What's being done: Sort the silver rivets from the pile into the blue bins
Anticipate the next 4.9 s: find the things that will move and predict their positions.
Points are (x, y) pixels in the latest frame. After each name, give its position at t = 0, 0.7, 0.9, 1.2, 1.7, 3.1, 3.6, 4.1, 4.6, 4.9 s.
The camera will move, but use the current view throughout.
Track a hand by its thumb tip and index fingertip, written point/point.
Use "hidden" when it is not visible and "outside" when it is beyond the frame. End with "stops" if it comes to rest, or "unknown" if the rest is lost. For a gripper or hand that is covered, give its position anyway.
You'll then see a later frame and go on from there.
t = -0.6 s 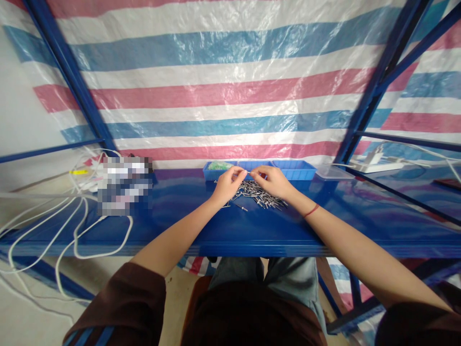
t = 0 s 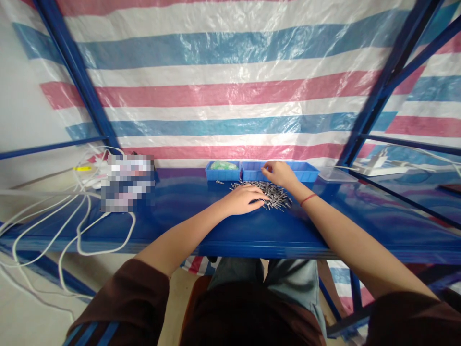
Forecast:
left hand: (263, 202)/(269, 201) (260, 200)/(255, 204) (255, 198)/(255, 202) (252, 195)/(257, 194) (244, 179)/(246, 175) (254, 195)/(263, 198) (260, 200)/(262, 201) (261, 201)/(262, 202) (259, 201)/(265, 203) (258, 195)/(264, 195)
right hand: (262, 168)/(263, 169) (251, 178)/(250, 179) (251, 179)/(250, 181) (253, 178)/(251, 180) (249, 179)/(246, 181) (261, 166)/(260, 167) (261, 171)/(258, 173) (259, 174)/(256, 176) stops

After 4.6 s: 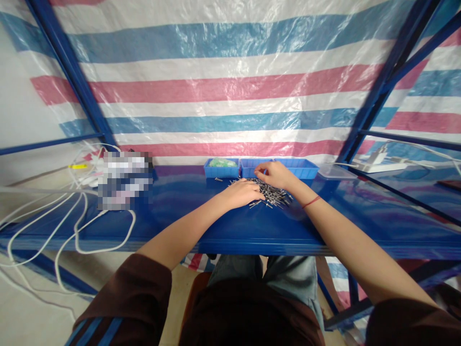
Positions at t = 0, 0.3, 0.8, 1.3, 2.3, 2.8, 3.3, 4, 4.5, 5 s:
left hand: (258, 199)/(264, 200) (258, 193)/(263, 193) (248, 174)/(246, 169) (250, 175)/(249, 175) (233, 174)/(238, 171) (234, 185)/(237, 184) (239, 185)/(239, 186) (242, 173)/(242, 175) (239, 167)/(240, 167) (239, 170)/(242, 171)
right hand: (257, 173)/(254, 176) (261, 173)/(255, 175) (249, 172)/(247, 173) (250, 173)/(245, 172) (242, 182)/(235, 184) (241, 187)/(240, 188) (241, 182)/(241, 182) (245, 171)/(244, 172) (241, 170)/(239, 175) (242, 168)/(244, 168)

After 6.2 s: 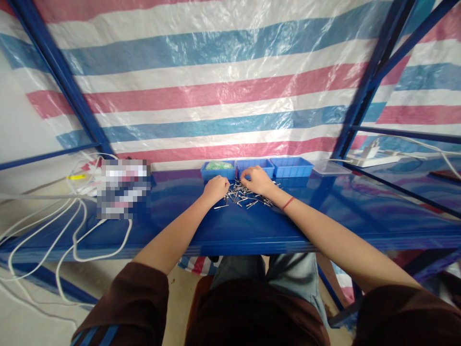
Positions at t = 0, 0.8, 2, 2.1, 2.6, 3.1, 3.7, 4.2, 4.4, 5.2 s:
left hand: (228, 183)/(228, 188) (242, 177)/(244, 177) (243, 186)/(241, 180) (245, 191)/(242, 184) (238, 190)/(241, 185) (237, 190)/(239, 188) (241, 178)/(240, 181) (238, 176)/(236, 176) (236, 175)/(235, 175) (235, 189)/(240, 187)
right hand: (243, 178)/(241, 181) (239, 172)/(239, 173) (256, 161)/(260, 164) (257, 162)/(261, 164) (245, 185)/(238, 185) (240, 189)/(239, 189) (237, 174)/(237, 176) (239, 173)/(236, 174) (241, 172)/(238, 174) (245, 181)/(240, 184)

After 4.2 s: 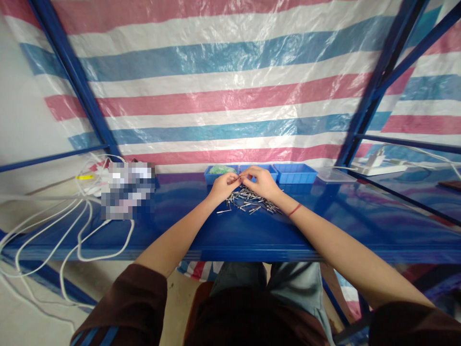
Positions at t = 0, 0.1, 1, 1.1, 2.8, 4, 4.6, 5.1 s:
left hand: (241, 181)/(239, 180) (240, 180)/(238, 179) (238, 193)/(243, 192) (237, 193)/(241, 192) (238, 193)/(239, 194) (239, 176)/(240, 177) (239, 177)/(242, 177) (239, 186)/(244, 188)
right hand: (243, 178)/(239, 179) (245, 177)/(242, 179) (248, 186)/(244, 189) (245, 188)/(244, 193) unknown

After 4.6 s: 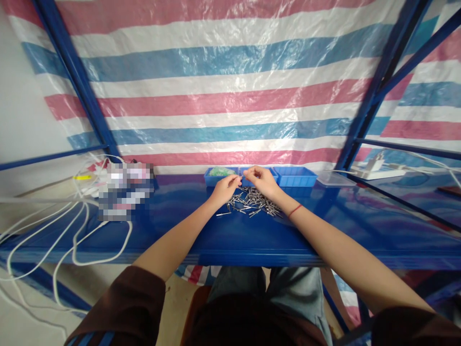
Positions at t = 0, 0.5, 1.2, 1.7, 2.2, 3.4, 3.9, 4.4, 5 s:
left hand: (239, 179)/(242, 179) (239, 189)/(244, 191) (237, 191)/(242, 193) (244, 182)/(244, 180) (240, 176)/(242, 175) (238, 181)/(241, 179) (239, 191)/(244, 191) (236, 193)/(243, 193) (235, 194)/(244, 194)
right hand: (245, 171)/(247, 175) (254, 178)/(252, 178) (247, 196)/(246, 200) (243, 179)/(245, 178) (241, 173)/(243, 182) (254, 171)/(254, 170) (245, 202)/(241, 201) (244, 201)/(241, 201) (244, 198)/(244, 202)

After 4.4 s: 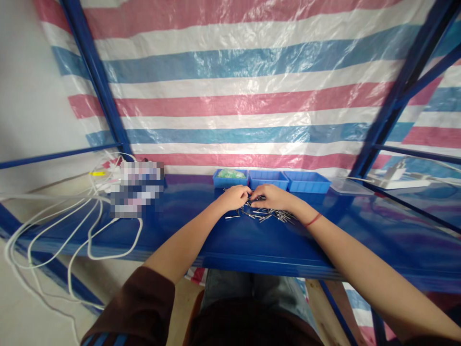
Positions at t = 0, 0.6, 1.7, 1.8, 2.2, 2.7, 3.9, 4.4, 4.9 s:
silver rivet: hidden hidden (249, 185) (249, 185) (252, 182) (269, 168) hidden hidden hidden
silver rivet: hidden hidden hidden hidden hidden hidden (248, 186) (249, 183) (254, 176)
left hand: (246, 195)/(253, 196) (245, 197)/(253, 197) (255, 189)/(253, 192) (256, 190)/(254, 192) (256, 187)/(255, 188) (244, 182)/(246, 176) (246, 190)/(250, 188) (251, 188)/(252, 189) (247, 185)/(247, 177)
right hand: (254, 205)/(251, 204) (254, 201)/(253, 205) (251, 184)/(252, 186) (252, 184)/(252, 187) (256, 183)/(253, 184) (271, 166)/(270, 168) (250, 194)/(249, 195) (250, 182)/(251, 183) (259, 177)/(256, 179)

